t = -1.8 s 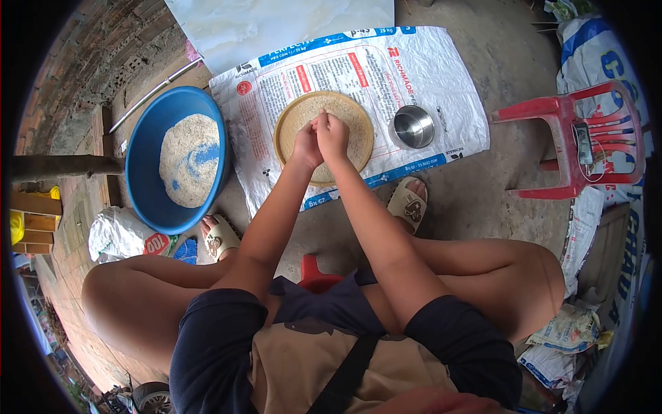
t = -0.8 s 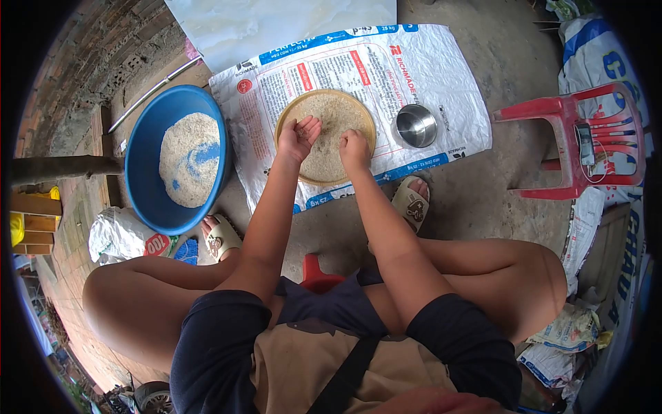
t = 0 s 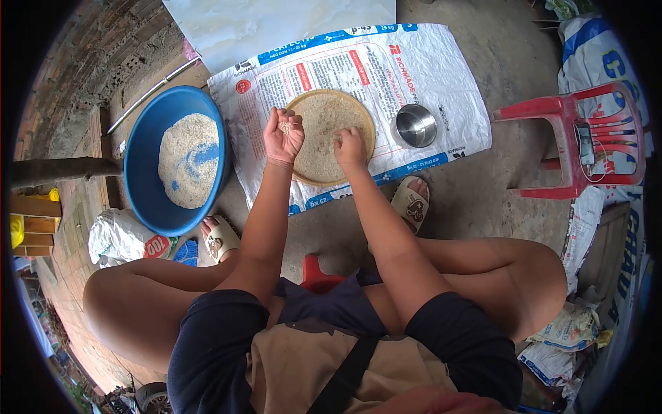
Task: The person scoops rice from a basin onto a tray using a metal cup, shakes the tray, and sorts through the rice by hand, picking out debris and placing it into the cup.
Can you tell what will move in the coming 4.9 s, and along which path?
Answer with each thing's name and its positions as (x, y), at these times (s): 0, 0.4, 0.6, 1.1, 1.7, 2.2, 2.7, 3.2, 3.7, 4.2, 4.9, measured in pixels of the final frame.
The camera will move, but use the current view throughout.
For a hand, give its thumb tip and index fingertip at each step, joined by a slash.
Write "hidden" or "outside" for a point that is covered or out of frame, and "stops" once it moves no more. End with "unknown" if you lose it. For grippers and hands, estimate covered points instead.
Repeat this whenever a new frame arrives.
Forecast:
handful of rice grains and debris: (287, 130) (300, 142) (300, 143) (300, 138) (301, 145) (306, 139) (298, 143) (304, 144) (292, 143) stops
left hand: (274, 109)/(279, 114) (297, 119)/(294, 133) (291, 130)/(303, 124) (289, 121)/(305, 116) (292, 121)/(293, 134) (298, 119)/(310, 117) (292, 121)/(292, 132) (299, 129)/(310, 128) (284, 128)/(297, 124) (289, 123)/(302, 120) (284, 132)/(296, 129)
right hand: (340, 138)/(340, 135) (338, 133)/(338, 131) (325, 122)/(325, 120) (331, 128)/(333, 120) (335, 129)/(335, 126) (307, 122)/(303, 119) (352, 133)/(352, 126) (319, 125)/(317, 122) (329, 140)/(330, 136) (305, 121)/(307, 118) (320, 134)/(323, 132)

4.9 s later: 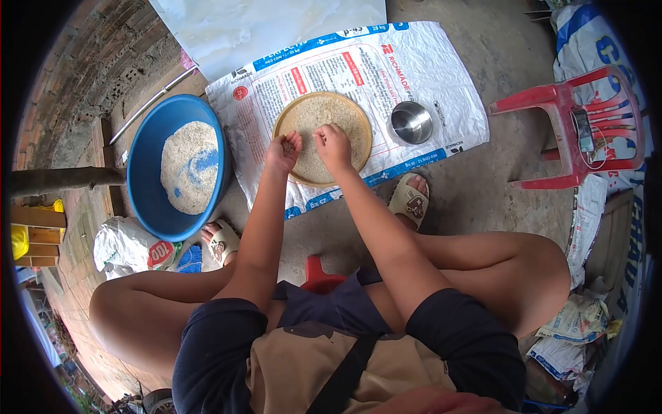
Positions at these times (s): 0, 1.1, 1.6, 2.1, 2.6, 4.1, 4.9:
handful of rice grains and debris: (289, 148) (288, 142) (289, 140) (290, 138) (290, 135) hidden hidden
left hand: (282, 136)/(294, 132) (281, 128)/(292, 124) (289, 125)/(301, 123) (284, 126)/(296, 123) (284, 122)/(295, 118) (366, 136)/(358, 126) (325, 119)/(319, 114)
right hand: (316, 135)/(319, 133) (297, 124)/(298, 120) (296, 128)/(295, 123) (319, 124)/(318, 119) (323, 110)/(321, 105) (348, 114)/(335, 111) (395, 100)/(400, 107)

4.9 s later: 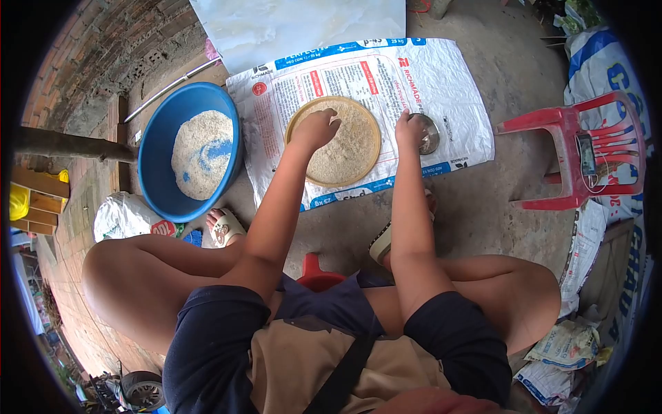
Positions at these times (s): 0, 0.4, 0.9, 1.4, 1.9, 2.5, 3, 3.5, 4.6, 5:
left hand: (338, 120)/(333, 116) (517, 328)/(481, 321) outside (246, 30)/(274, 44) (297, 124)/(312, 119) (303, 121)/(314, 118) (293, 117)/(303, 111) (294, 118)/(304, 111) (289, 125)/(300, 122) (296, 121)/(307, 118)
right hand: (406, 110)/(410, 118) (348, 129)/(355, 123) (352, 132)/(360, 123) (343, 87)/(344, 86) (346, 121)/(349, 113) (321, 118)/(320, 116) (344, 131)/(346, 128) (305, 116)/(305, 113) (330, 137)/(332, 133) (339, 127)/(343, 116)

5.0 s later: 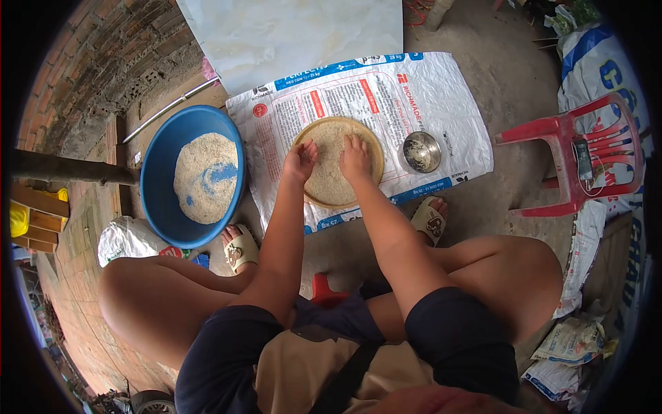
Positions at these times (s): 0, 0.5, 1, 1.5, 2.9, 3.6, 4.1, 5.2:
left hand: (300, 144)/(311, 141) (304, 150)/(313, 147) (300, 147)/(310, 143) (305, 146)/(313, 142) (333, 150)/(335, 154) (330, 172)/(319, 151) unknown
right hand: (343, 149)/(346, 138) (328, 149)/(328, 148) (347, 160)/(343, 151) (307, 155)/(304, 149) (331, 148)/(323, 148) (408, 130)/(405, 138) (412, 136)/(414, 143) (339, 178)/(338, 170)

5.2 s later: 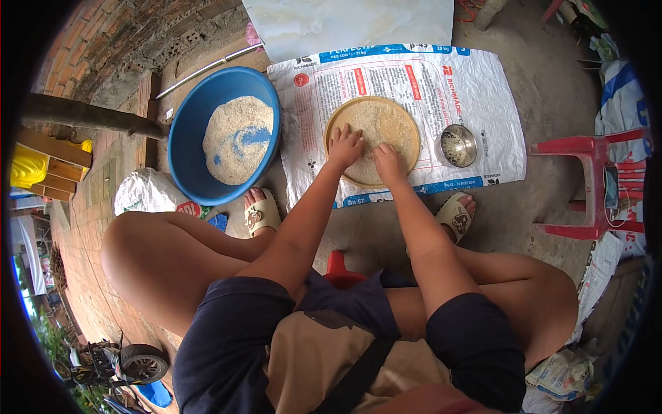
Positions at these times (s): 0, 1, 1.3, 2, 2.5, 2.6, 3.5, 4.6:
left hand: (362, 138)/(358, 126) (339, 130)/(352, 128) (345, 121)/(358, 119) (348, 130)/(358, 128) (342, 129)/(352, 126) (342, 130)/(352, 127) (342, 133)/(351, 130) (345, 134)/(353, 131)
right hand: (373, 157)/(373, 149) (379, 140)/(381, 139) (358, 128)/(360, 125) (361, 128)/(361, 127) (398, 147)/(401, 139) (397, 147)/(398, 142) (389, 147)/(390, 143) (360, 134)/(359, 131)

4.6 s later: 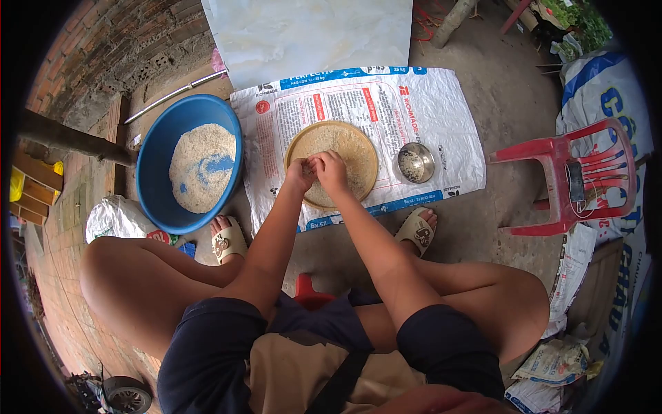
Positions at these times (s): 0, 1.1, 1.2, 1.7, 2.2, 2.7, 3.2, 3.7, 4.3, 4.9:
handful of rice grains and debris: (307, 171) hidden hidden (342, 158) (407, 161) (375, 161) (340, 161) (306, 162) (307, 165) hidden
left hand: (305, 160)/(312, 156) (311, 143)/(322, 142) (327, 141)/(334, 146) (334, 134)/(331, 131) unknown
right hand: (318, 158)/(318, 156) (329, 135)/(327, 134) (334, 138)/(326, 136) (346, 145)/(339, 143) (399, 147)/(400, 157) (355, 133)/(359, 127) (350, 150)/(349, 145) (329, 131)/(329, 132) (339, 152)/(338, 151) (349, 177)/(351, 168)

